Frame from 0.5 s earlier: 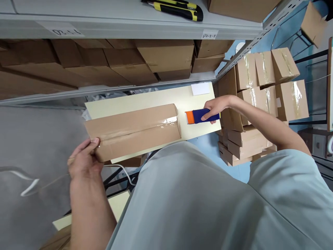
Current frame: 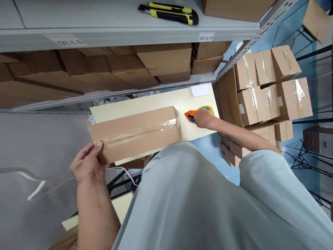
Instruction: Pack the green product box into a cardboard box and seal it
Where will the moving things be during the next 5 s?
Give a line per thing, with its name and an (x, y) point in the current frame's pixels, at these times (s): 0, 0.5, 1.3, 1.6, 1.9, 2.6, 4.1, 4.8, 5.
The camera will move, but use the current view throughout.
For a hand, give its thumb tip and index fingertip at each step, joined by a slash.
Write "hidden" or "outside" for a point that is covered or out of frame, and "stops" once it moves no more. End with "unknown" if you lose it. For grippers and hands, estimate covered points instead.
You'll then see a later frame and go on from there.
brown cardboard box with white label: (135, 134) (123, 138) (122, 142) (122, 142) (130, 137) (135, 136) (127, 130) (142, 124) (139, 124)
orange and blue tape dispenser: (199, 115) (182, 101) outside outside stops
left hand: (104, 142)/(94, 146) (158, 123)/(159, 115) (104, 78)/(93, 45) (107, 122)/(89, 105) (112, 141)/(87, 133) (131, 135)/(93, 128) (72, 130)/(99, 125) (130, 141)/(127, 135) (125, 141)/(117, 136)
right hand: (193, 124)/(193, 120) (181, 112)/(187, 101) outside (127, 50)/(136, 16) (172, 126)/(181, 112) (169, 120)/(182, 107) (169, 115)/(173, 114) (174, 133)/(180, 128) (173, 133)/(178, 127)

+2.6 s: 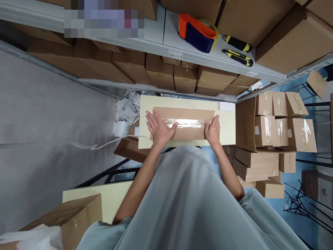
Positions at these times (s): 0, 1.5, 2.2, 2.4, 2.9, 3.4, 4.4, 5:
brown cardboard box with white label: (183, 124) (182, 118) (183, 118) (183, 118) (183, 107) (183, 110) stops
left hand: (177, 124)/(154, 110) (149, 107)/(156, 110) (168, 129)/(163, 124) (166, 128)/(157, 123) (165, 109)/(157, 100) (153, 127)/(150, 123) (182, 138)/(180, 135) (178, 90)/(171, 76)
right hand: (207, 120)/(217, 114) (213, 116)/(211, 117) (204, 133)/(206, 131) (206, 131)/(206, 129) (209, 108)/(213, 101) (205, 125)/(204, 121) (188, 135)/(188, 132) (196, 90)/(193, 83)

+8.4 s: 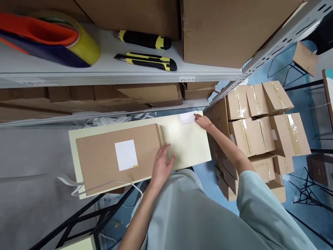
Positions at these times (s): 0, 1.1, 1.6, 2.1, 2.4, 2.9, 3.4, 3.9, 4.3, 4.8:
white adhesive label with yellow corner: (188, 117) (174, 120) (174, 122) (175, 134) (168, 169) (141, 172) (72, 197) (54, 223) outside (52, 212)
right hand: (199, 122)/(193, 121) (187, 125)/(182, 113) (185, 125)/(181, 114) (185, 124)/(183, 114) (176, 139)/(174, 141) (122, 195)/(144, 192) outside/(74, 228) (35, 225)/(69, 202) outside (5, 242)/(32, 229)

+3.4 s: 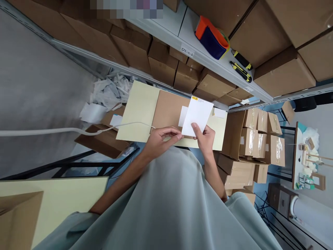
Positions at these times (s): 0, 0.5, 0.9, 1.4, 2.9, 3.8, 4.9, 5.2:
white adhesive label with yellow corner: (197, 117) (172, 129) (153, 122) (170, 125) (186, 124) (183, 121) (171, 141) (179, 126)
left hand: (183, 135)/(181, 138) (165, 132)/(164, 136) (149, 133)/(150, 137) (118, 120)/(119, 124) unknown
right hand: (193, 122)/(194, 133) (176, 123)/(179, 122) (154, 133)/(153, 134) (173, 122)/(174, 124) (184, 126)/(187, 133) (196, 136)/(192, 136) (191, 143)/(188, 145) (193, 127)/(192, 132)

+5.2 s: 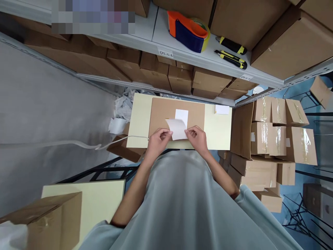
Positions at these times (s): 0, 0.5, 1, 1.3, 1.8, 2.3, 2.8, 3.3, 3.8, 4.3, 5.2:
orange and blue tape dispenser: (188, 31) (188, 31) (188, 31) (188, 31) (188, 31) (188, 31) (188, 31) (188, 31) (183, 30) (184, 53) (151, 136)
white adhesive label with yellow corner: (177, 129) (182, 121) stops
left hand: (171, 132)/(170, 134) (175, 123)/(175, 126) (175, 123)/(174, 126) (174, 121)/(173, 124) (175, 121)/(173, 120) (181, 127)/(181, 114) (180, 125)/(183, 115) (176, 123)/(177, 113) (182, 95)/(182, 79) (167, 103)/(168, 93) (93, 158)/(77, 136)
right hand: (185, 130)/(186, 134) (188, 122)/(187, 126) (188, 122)/(187, 125) (188, 122)/(186, 125) (187, 121)/(188, 123) (184, 123)/(185, 113) (186, 125)/(186, 115) (186, 125)/(185, 115) (184, 44)/(191, 30) (182, 66)/(186, 65) (143, 159)/(153, 149)

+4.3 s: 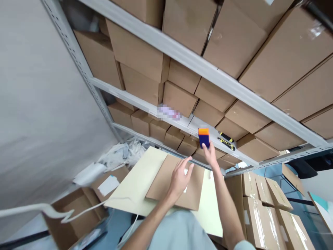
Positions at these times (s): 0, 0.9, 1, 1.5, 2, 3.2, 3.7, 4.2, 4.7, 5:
orange and blue tape dispenser: (204, 138) (183, 185) (183, 189) (193, 204) (213, 229) (211, 210) (210, 208) (206, 213) (207, 214) (196, 220)
left hand: (192, 164)/(193, 157) (165, 190)/(167, 174) (164, 188)/(166, 173) (167, 203)/(171, 209) (177, 227)/(177, 230) (180, 212)/(180, 212) (180, 206)/(176, 207) (188, 208)/(186, 206) (202, 190)/(199, 177) (193, 201)/(193, 186)
right hand: (203, 143)/(203, 142) (177, 203)/(179, 198) (179, 205)/(181, 203) (193, 216)/(192, 223) (213, 249)/(216, 246) (211, 220)/(214, 215) (208, 217)/(209, 212) (206, 221)/(205, 216) (208, 222)/(205, 217) (197, 228)/(193, 224)

